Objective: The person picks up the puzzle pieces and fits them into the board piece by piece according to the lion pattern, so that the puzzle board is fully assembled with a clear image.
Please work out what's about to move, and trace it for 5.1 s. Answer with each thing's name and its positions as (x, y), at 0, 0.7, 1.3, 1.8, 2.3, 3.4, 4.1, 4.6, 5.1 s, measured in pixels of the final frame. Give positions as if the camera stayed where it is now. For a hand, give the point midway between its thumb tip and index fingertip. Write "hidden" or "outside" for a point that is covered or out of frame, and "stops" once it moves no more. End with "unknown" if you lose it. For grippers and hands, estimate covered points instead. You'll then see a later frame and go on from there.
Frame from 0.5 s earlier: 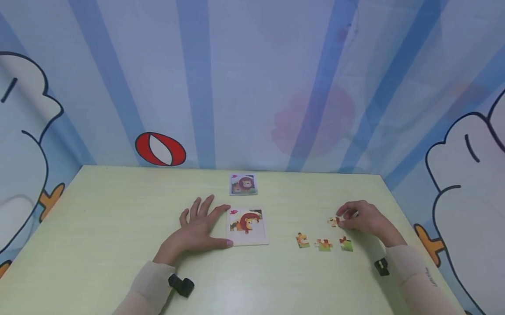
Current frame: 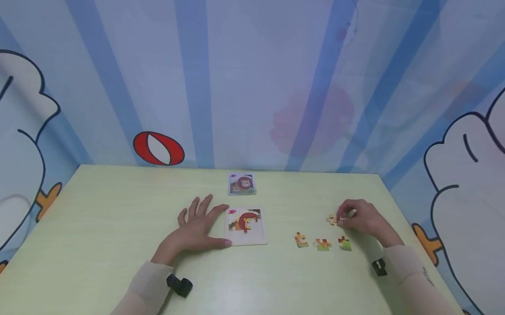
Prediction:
puzzle piece with lion face: (334, 220) (327, 204) (316, 198) (301, 199) (285, 200) (261, 213) (255, 222) stops
right hand: (331, 215) (325, 200) (314, 194) (300, 194) (286, 196) (263, 207) (257, 214) stops

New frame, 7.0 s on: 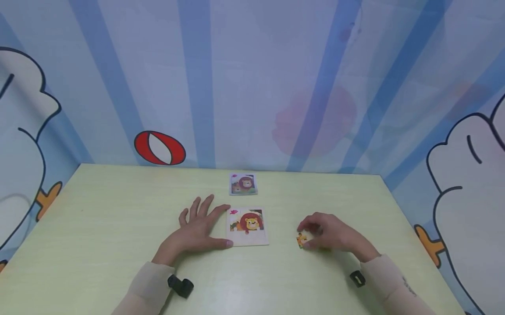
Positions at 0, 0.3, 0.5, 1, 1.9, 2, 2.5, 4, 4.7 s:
orange lion cub puzzle piece: (303, 240) (304, 239) (304, 236) (298, 227) (272, 219) (269, 219) (258, 221) (236, 230) (236, 234)
right hand: (296, 232) (296, 234) (298, 229) (293, 219) (268, 212) (266, 212) (256, 212) (237, 220) (235, 225)

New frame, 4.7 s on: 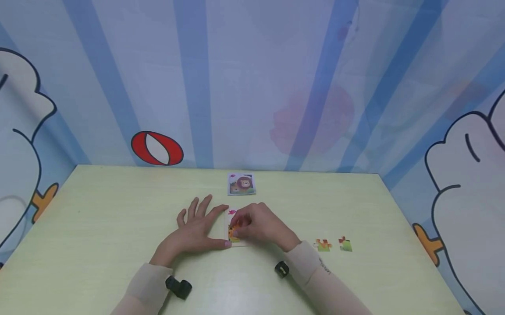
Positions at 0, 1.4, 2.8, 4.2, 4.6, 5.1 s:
orange, red and green puzzle piece: (323, 245) hidden (323, 245) (282, 229) (273, 230) (264, 231)
right hand: (234, 226) (265, 216) (317, 238) (281, 221) (273, 222) (264, 221)

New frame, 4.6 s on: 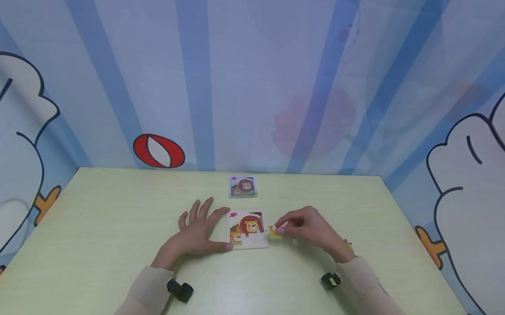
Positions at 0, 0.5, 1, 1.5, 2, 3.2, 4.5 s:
orange, red and green puzzle piece: (275, 232) (266, 233) (254, 236) (247, 238) stops
right hand: (274, 224) (265, 223) (255, 226) (250, 228) (249, 229) (251, 226) (311, 221)

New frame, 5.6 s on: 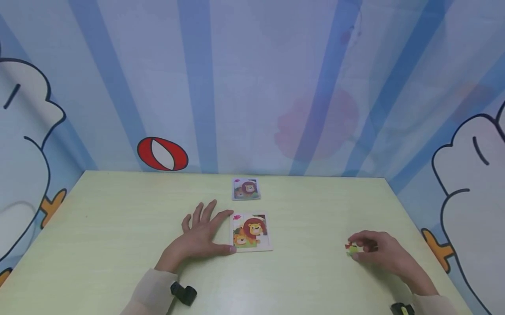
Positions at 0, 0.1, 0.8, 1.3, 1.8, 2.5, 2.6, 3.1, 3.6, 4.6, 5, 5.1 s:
green corner puzzle piece with red tabs: (353, 249) (353, 249) (348, 245) (332, 232) (312, 226) (293, 226) (290, 226) (282, 226) (273, 227) (266, 232) (264, 238) (264, 238)
right hand: (341, 240) (342, 241) (340, 233) (325, 220) (307, 216) (289, 216) (287, 216) (280, 216) (271, 216) (263, 221) stops

